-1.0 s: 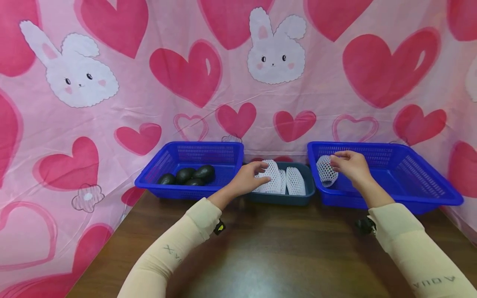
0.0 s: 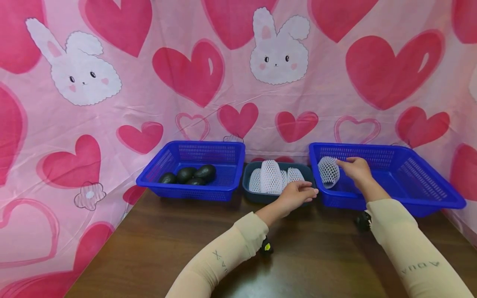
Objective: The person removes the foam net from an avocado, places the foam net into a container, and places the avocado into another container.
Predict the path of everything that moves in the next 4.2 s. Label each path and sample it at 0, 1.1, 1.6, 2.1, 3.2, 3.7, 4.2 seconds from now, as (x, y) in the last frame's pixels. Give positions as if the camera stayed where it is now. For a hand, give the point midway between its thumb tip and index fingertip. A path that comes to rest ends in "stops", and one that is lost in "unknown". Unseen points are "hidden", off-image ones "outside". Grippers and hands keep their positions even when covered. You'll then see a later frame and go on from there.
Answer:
white foam net sleeve: (329, 171) (327, 171) (326, 171) (326, 170) (330, 168) (336, 163) (340, 159)
dark green avocado: (329, 174) (328, 173) (327, 173) (327, 172) (331, 169) (338, 163) (341, 159)
right hand: (346, 161) (334, 167) (331, 170) (330, 172) (335, 168) (339, 164) (343, 156)

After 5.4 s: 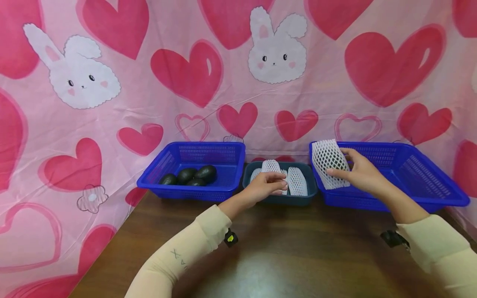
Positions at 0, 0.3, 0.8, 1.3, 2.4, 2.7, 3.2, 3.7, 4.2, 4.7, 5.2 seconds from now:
white foam net sleeve: (330, 164) (321, 171) (303, 184) (292, 195) (278, 214) (276, 216) (276, 217) (278, 217) (279, 217) stops
dark green avocado: (332, 164) (323, 171) (306, 184) (295, 196) (280, 214) (278, 217) (279, 217) (281, 217) stops
left hand: (288, 182) (279, 182) (269, 186) (263, 189) (260, 209) (261, 210) (262, 212) (263, 213) (267, 210) (269, 215) (272, 219)
right hand: (335, 159) (325, 167) (306, 184) (295, 198) (281, 217) (279, 219) (280, 219) (284, 218) (286, 220) stops

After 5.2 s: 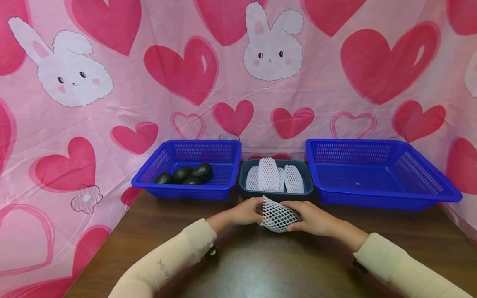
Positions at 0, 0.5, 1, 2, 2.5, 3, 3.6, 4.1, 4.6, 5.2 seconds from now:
white foam net sleeve: (278, 215) (279, 216) (279, 216) (280, 217) (281, 217) (283, 217) (287, 217) (294, 213) (300, 209) (302, 200)
dark green avocado: (279, 216) (278, 216) (277, 216) (271, 215) (270, 215) (268, 214) (265, 213) (262, 212) (260, 210) (259, 210)
left hand: (268, 217) (268, 221) (270, 220) (267, 217) (266, 216) (265, 217) (263, 216) (261, 213) (257, 211) (255, 211)
right hand: (283, 218) (284, 219) (283, 220) (285, 220) (286, 220) (292, 222) (295, 221) (303, 216) (308, 212) (312, 203)

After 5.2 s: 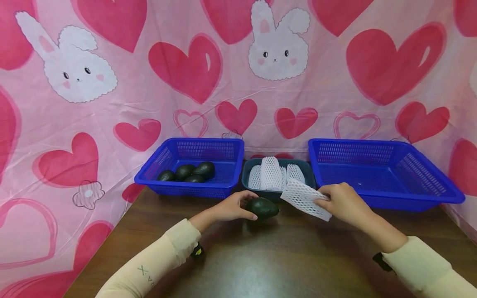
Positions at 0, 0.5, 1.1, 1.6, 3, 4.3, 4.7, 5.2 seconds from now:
white foam net sleeve: (306, 199) (302, 181) (296, 168) (294, 162) (288, 169) (289, 171) (293, 174) (293, 174)
right hand: (316, 202) (314, 186) (308, 171) (307, 167) (290, 177) (291, 187) (294, 185) (297, 181)

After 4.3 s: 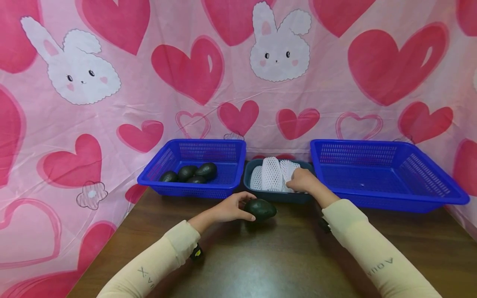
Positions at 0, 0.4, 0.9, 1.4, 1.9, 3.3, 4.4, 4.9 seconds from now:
dark green avocado: (259, 209) (260, 209) (261, 208) (259, 198) (239, 168) (218, 168) (222, 177) (223, 177)
left hand: (256, 211) (256, 210) (256, 209) (254, 198) (232, 170) (214, 170) (219, 180) (219, 182)
right hand: (293, 188) (296, 186) (298, 182) (288, 174) (268, 176) (237, 182) stops

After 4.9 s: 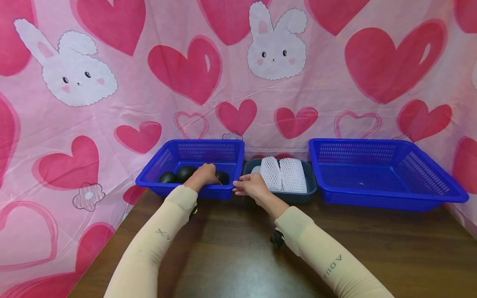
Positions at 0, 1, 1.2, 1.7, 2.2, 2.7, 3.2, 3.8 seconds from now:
left hand: (217, 182) (217, 180) (216, 178) (219, 168) (234, 146) (247, 128) (246, 118) unknown
right hand: (235, 182) (242, 180) (249, 175) (269, 157) (297, 140) (330, 125) (339, 120) unknown

